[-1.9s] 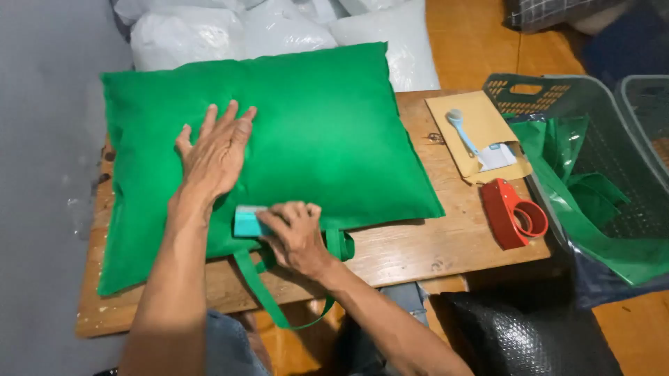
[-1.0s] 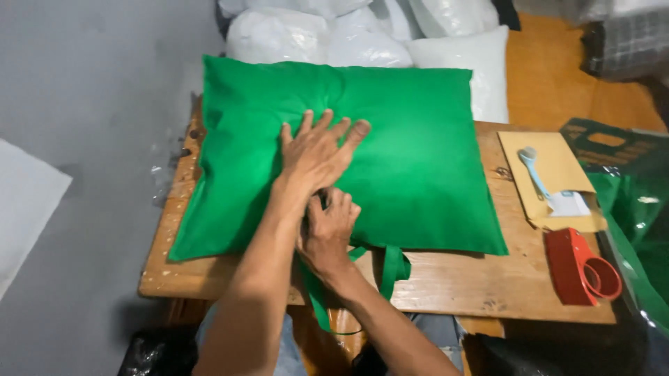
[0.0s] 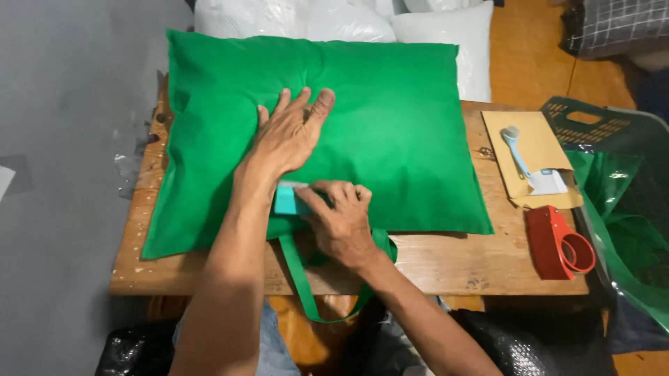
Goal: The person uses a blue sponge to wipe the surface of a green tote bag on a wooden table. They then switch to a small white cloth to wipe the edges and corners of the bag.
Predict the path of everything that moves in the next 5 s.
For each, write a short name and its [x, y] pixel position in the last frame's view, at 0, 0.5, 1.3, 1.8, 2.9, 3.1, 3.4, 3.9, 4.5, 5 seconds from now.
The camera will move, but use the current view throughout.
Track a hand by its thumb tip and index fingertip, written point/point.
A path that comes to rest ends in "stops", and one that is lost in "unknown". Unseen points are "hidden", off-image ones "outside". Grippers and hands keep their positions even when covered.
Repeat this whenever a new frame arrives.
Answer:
green stuffed tote bag: [316, 141] [318, 143] [315, 142] [314, 144] [354, 144] [357, 156] [366, 136] stops
teal sponge-like brush: [295, 200] [310, 220] [376, 238] [446, 204] [425, 270] [383, 294] [371, 244] [367, 211] [301, 281] [362, 241]
left hand: [331, 92]/[325, 106] [345, 114]/[324, 98] [345, 134]/[326, 97] [345, 141]/[326, 97] [344, 146]/[327, 95] [338, 133]/[310, 98] [359, 121]/[342, 83] [385, 147]/[352, 94] [379, 156]/[345, 101] [384, 152]/[349, 98]
right hand: [304, 214]/[297, 192] [321, 229]/[313, 220] [392, 239]/[378, 223] [462, 209]/[444, 189] [411, 279]/[423, 271] [366, 301]/[389, 283] [354, 249]/[373, 241] [363, 229]/[380, 203] [318, 299]/[301, 266] [366, 260]/[372, 231]

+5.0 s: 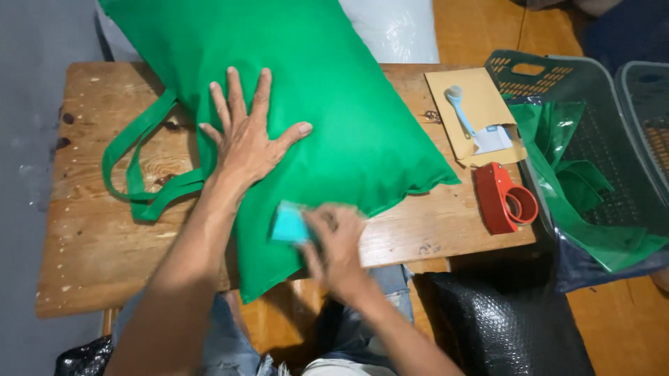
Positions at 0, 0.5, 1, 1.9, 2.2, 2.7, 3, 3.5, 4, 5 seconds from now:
green stuffed tote bag: [287, 113] [290, 104] [286, 103] [286, 90] [287, 92] [289, 91] [299, 96] [296, 104] [294, 112] [294, 110]
teal sponge-like brush: [293, 223] [339, 197] [370, 166] [390, 170] [374, 172] [412, 171] [412, 172] [398, 173] [280, 215] [331, 163]
left hand: [308, 126]/[265, 71] [323, 153]/[310, 100] [343, 153]/[311, 96] [326, 213]/[333, 128] [306, 207]/[319, 122] [296, 219]/[323, 159] [299, 211]/[283, 139] [258, 229]/[265, 230] [256, 242]/[258, 239] [273, 228]/[273, 220]
right hand: [299, 242]/[303, 212] [330, 209]/[352, 192] [377, 177]/[380, 151] [385, 186]/[401, 159] [366, 188]/[386, 161] [404, 181]/[428, 166] [398, 181]/[427, 164] [392, 188]/[418, 166] [282, 233]/[295, 211] [328, 180]/[345, 151]

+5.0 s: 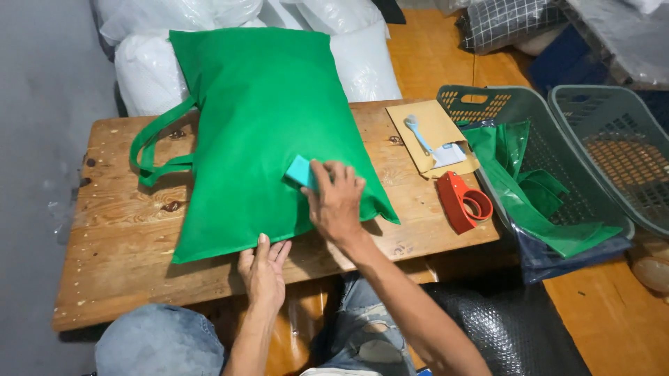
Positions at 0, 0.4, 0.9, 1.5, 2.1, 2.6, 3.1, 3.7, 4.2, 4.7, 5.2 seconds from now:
green stuffed tote bag: [274, 138] [274, 141] [271, 139] [272, 133] [266, 138] [259, 138] [264, 137] [271, 137] stops
teal sponge-like brush: [303, 172] [292, 191] [250, 187] [224, 177] [179, 268] [175, 241] [248, 162] [237, 254] [279, 164] [284, 220] [296, 243]
left hand: [261, 236]/[262, 232] [264, 245]/[268, 243] [267, 248]/[274, 250] [215, 260]/[220, 263] [164, 274]/[200, 253] [123, 293]/[178, 244] [232, 232]/[228, 252] [221, 252]/[235, 244] [278, 219]/[286, 234] [260, 230]/[286, 232] [262, 236]/[274, 249]
right hand: [302, 187]/[313, 162] [295, 207]/[305, 175] [258, 206]/[252, 174] [231, 197]/[226, 168] [185, 285]/[172, 263] [182, 265]/[172, 233] [255, 182]/[253, 150] [242, 269]/[239, 243] [288, 182]/[280, 154] [293, 234]/[282, 212] [304, 255]/[291, 231]

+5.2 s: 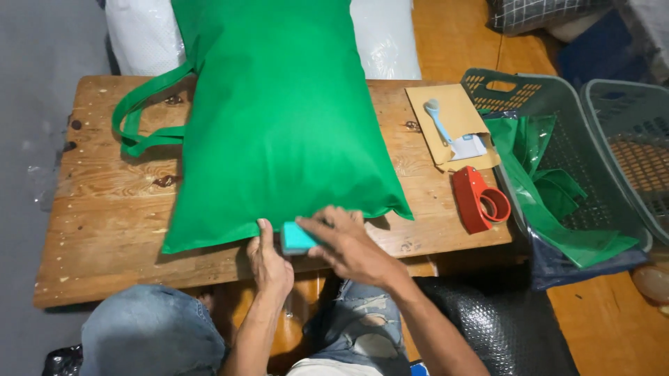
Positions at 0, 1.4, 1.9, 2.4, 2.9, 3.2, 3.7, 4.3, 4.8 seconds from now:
teal sponge-like brush: [300, 237] [299, 267] [309, 186] [329, 236] [324, 225] [385, 230] [335, 209] [347, 259] [397, 237]
left hand: [262, 222]/[274, 235] [262, 225]/[276, 227] [289, 221]/[299, 218] [288, 228]/[300, 223] [285, 224]/[294, 243] [284, 222]/[293, 228] [303, 230]/[317, 224] [298, 238]/[308, 240] [309, 232]/[316, 231]
right hand: [308, 252]/[296, 224] [310, 275]/[297, 257] [322, 200]/[308, 178] [335, 251]/[328, 227] [324, 241]/[336, 223] [374, 241]/[398, 224] [341, 220]/[336, 203] [347, 276]/[352, 247] [390, 248]/[409, 231]

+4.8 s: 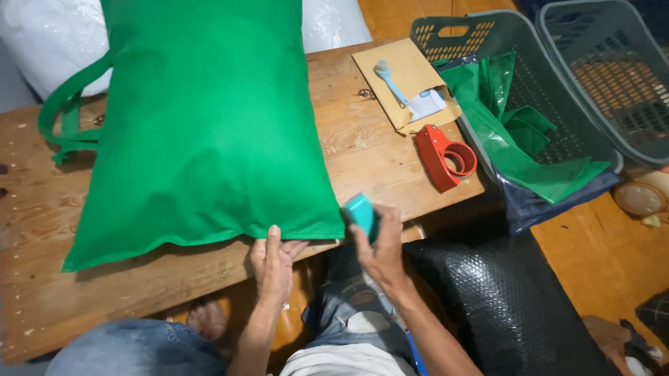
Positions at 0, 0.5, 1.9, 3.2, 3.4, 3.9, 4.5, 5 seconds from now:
green stuffed tote bag: [206, 120] [203, 116] [205, 125] [204, 128] [204, 120] [206, 123] [200, 125] [196, 132]
teal sponge-like brush: [361, 214] [341, 194] [267, 139] [301, 146] [244, 250] [219, 257] [235, 265] [261, 117]
left hand: [273, 227]/[281, 225] [269, 244]/[265, 233] [254, 254]/[252, 239] [221, 258]/[225, 251] [227, 256]/[230, 239] [223, 265]/[224, 251] [227, 264]/[225, 249] [191, 270]/[190, 309]
right hand: [355, 226]/[371, 205] [339, 209]/[350, 181] [276, 156]/[269, 122] [305, 169]/[309, 140] [258, 264]/[245, 234] [222, 269]/[213, 247] [240, 287]/[224, 264] [265, 142]/[269, 108]

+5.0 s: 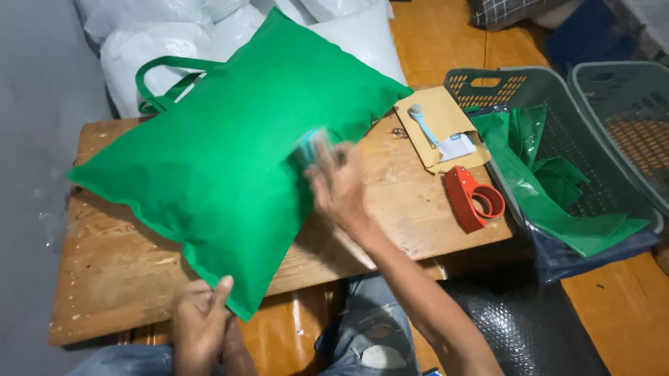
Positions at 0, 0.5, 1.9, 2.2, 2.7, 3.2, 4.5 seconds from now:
green stuffed tote bag: [251, 155] [249, 150] [233, 155] [244, 151] [242, 153] [234, 155] [233, 148]
teal sponge-like brush: [311, 147] [303, 113] [298, 69] [164, 199] [149, 164] [186, 93] [208, 272]
left hand: [228, 278]/[222, 315] [242, 189]/[216, 145] [263, 241]/[173, 203] [259, 247]/[188, 214] [263, 247]/[177, 210] [260, 243]/[176, 207] [212, 161]/[182, 144]
right hand: [311, 168]/[320, 140] [305, 131]/[299, 113] [296, 82]/[302, 61] [177, 215]/[151, 192] [163, 183]/[149, 161] [197, 107]/[193, 93] [226, 281]/[200, 254]

